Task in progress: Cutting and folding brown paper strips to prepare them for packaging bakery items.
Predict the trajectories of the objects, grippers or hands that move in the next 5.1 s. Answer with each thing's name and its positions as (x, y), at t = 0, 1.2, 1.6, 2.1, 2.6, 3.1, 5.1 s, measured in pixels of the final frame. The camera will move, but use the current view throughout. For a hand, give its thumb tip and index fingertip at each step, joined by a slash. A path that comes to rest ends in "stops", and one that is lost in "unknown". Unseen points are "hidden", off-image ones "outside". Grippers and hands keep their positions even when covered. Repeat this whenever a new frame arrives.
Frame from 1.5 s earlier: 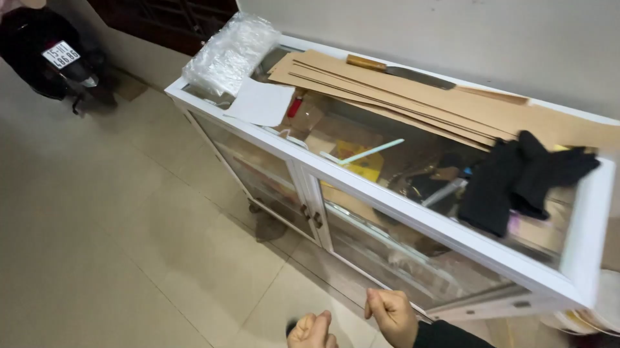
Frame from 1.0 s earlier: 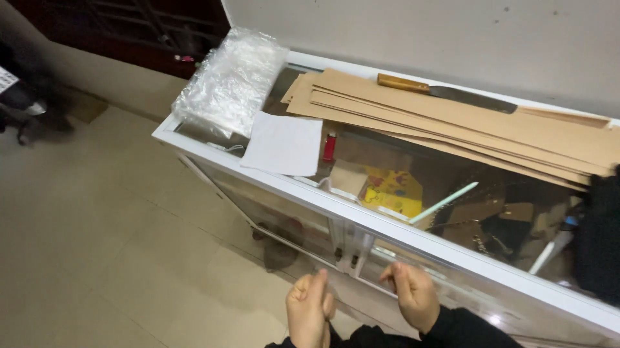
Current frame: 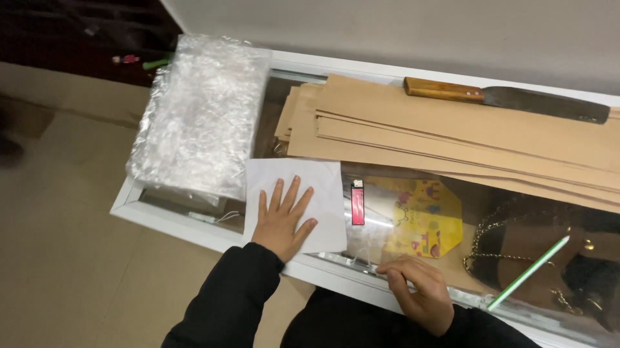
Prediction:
white paper sheet: (295, 205) (280, 172) stops
mint green pen: (529, 273) (529, 273) (529, 273) (529, 273) (560, 250) (552, 262) hidden
left hand: (314, 220)/(311, 188) (383, 280)/(388, 228) (359, 205)/(334, 139) (468, 88)/(458, 93) (408, 135)/(426, 115) (411, 127)/(421, 120) (419, 130)/(436, 118)
right hand: (387, 272)/(378, 271) outside (551, 275)/(531, 193) (581, 116)/(537, 147) (502, 246)/(561, 225) (548, 283)/(575, 269) outside

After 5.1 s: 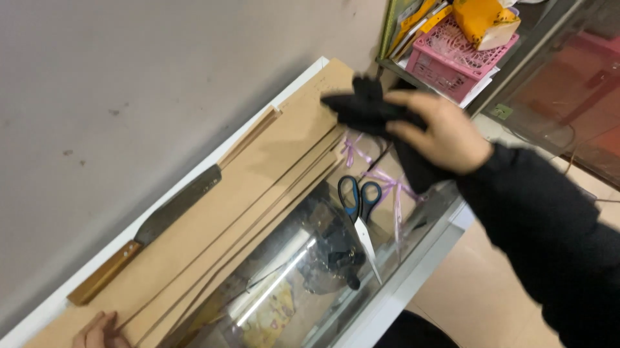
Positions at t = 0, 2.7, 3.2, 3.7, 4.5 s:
pair of black gloves: (392, 126) outside (452, 38) hidden hidden
brown paper strip: (213, 227) (213, 227) (213, 227) (213, 227) (199, 225)
right hand: (391, 127)/(385, 98) (511, 15)/outside (464, 53)/(468, 34) unknown

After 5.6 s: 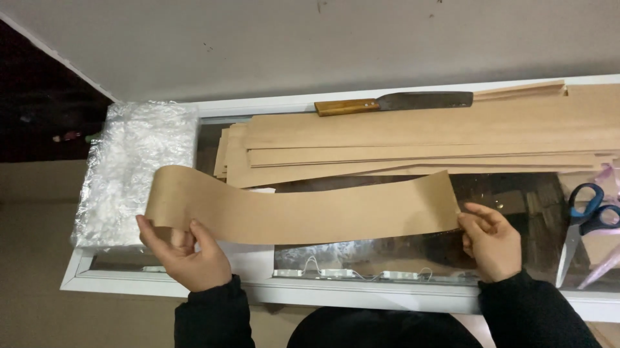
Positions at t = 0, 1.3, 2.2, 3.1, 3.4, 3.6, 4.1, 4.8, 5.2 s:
brown paper strip: (281, 217) (325, 233) (310, 240) (312, 240) (309, 242) (311, 242) (312, 243) (317, 244) (388, 243)
left hand: (195, 224)/(143, 218) (376, 243)/(385, 216) (412, 199)/(419, 198) (412, 200)/(418, 199) (412, 199)/(418, 198) (412, 201)/(419, 200) (418, 204)/(422, 202) (423, 210)/(428, 208) (372, 240)/(352, 232)
right hand: (462, 217)/(467, 209) (448, 239)/(457, 217) (437, 234)/(438, 216) (439, 232)/(435, 218) (438, 233)/(436, 219) (443, 231)/(440, 216) (437, 232)/(437, 219) (437, 234)/(438, 226) (489, 215)/(489, 216)

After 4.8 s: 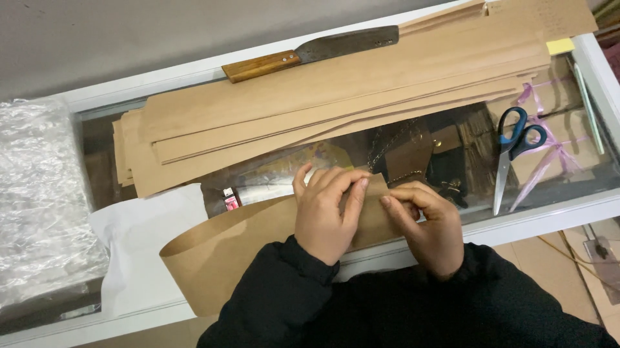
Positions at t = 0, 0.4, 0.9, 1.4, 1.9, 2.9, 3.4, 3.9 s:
brown paper strip: (266, 231) (337, 210) (376, 194) (377, 193) (351, 190) (354, 187) (347, 193) (343, 189)
left hand: (365, 183)/(370, 178) (320, 219)/(297, 216) (268, 229)/(266, 230) (259, 203)/(263, 206) (259, 202)/(250, 185) (278, 206)/(254, 178) (283, 207)/(251, 181) (284, 208)/(252, 181)
right hand: (385, 200)/(384, 192) (433, 170)/(433, 170) (490, 150)/(489, 153) (482, 158)/(486, 160) (447, 158)/(450, 155) (441, 151)/(446, 151) (403, 171)/(413, 148) (396, 170)/(416, 139)

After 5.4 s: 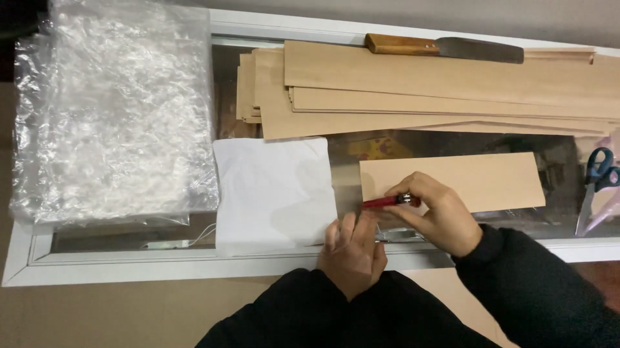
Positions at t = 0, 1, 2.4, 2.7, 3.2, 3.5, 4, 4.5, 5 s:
brown paper strip: (452, 182) (447, 178) (465, 185) (464, 183) (462, 185) (466, 182) (461, 181) (464, 180) (467, 188)
red lighter: (389, 201) (374, 170) (382, 197) (385, 214) (398, 217) (389, 216) (380, 206) (368, 153) (350, 127)
left hand: (380, 248)/(377, 218) (380, 242)/(371, 209) (348, 194)/(368, 174) (350, 193)/(368, 177) (351, 193)/(369, 177) (353, 197)/(373, 195) (360, 229)/(366, 234) (366, 222)/(369, 235) (369, 229)/(367, 237)
right hand: (390, 210)/(387, 196) (370, 173)/(365, 170) (377, 199)/(371, 195) (380, 214)/(373, 212) (392, 224)/(388, 216) (382, 221)/(379, 212) (380, 209)/(372, 203) (371, 157)/(363, 155) (348, 144)/(357, 125)

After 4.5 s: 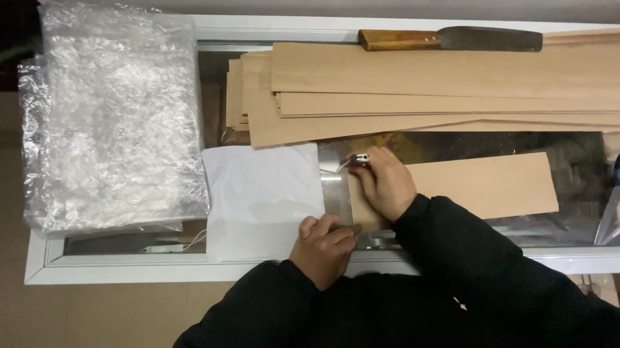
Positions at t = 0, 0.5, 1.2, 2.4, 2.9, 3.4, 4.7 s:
brown paper strip: (453, 189) (457, 197) (459, 197) (470, 188) (510, 213) (500, 160) (437, 118)
red lighter: (356, 159) (339, 131) (251, 182) (252, 179) (252, 179) (252, 179) hidden
blue-handled scissors: (615, 198) (615, 198) (615, 198) (615, 198) (615, 198) (615, 198) (614, 181)
left hand: (349, 232)/(352, 245) (353, 238)/(351, 247) (345, 243)/(337, 250) (381, 234)/(376, 199) unknown
right hand: (356, 165)/(348, 162) (333, 151)/(343, 132) (256, 193)/(271, 186) (566, 192)/(564, 209) (488, 249)/(439, 235) outside/(582, 109) outside

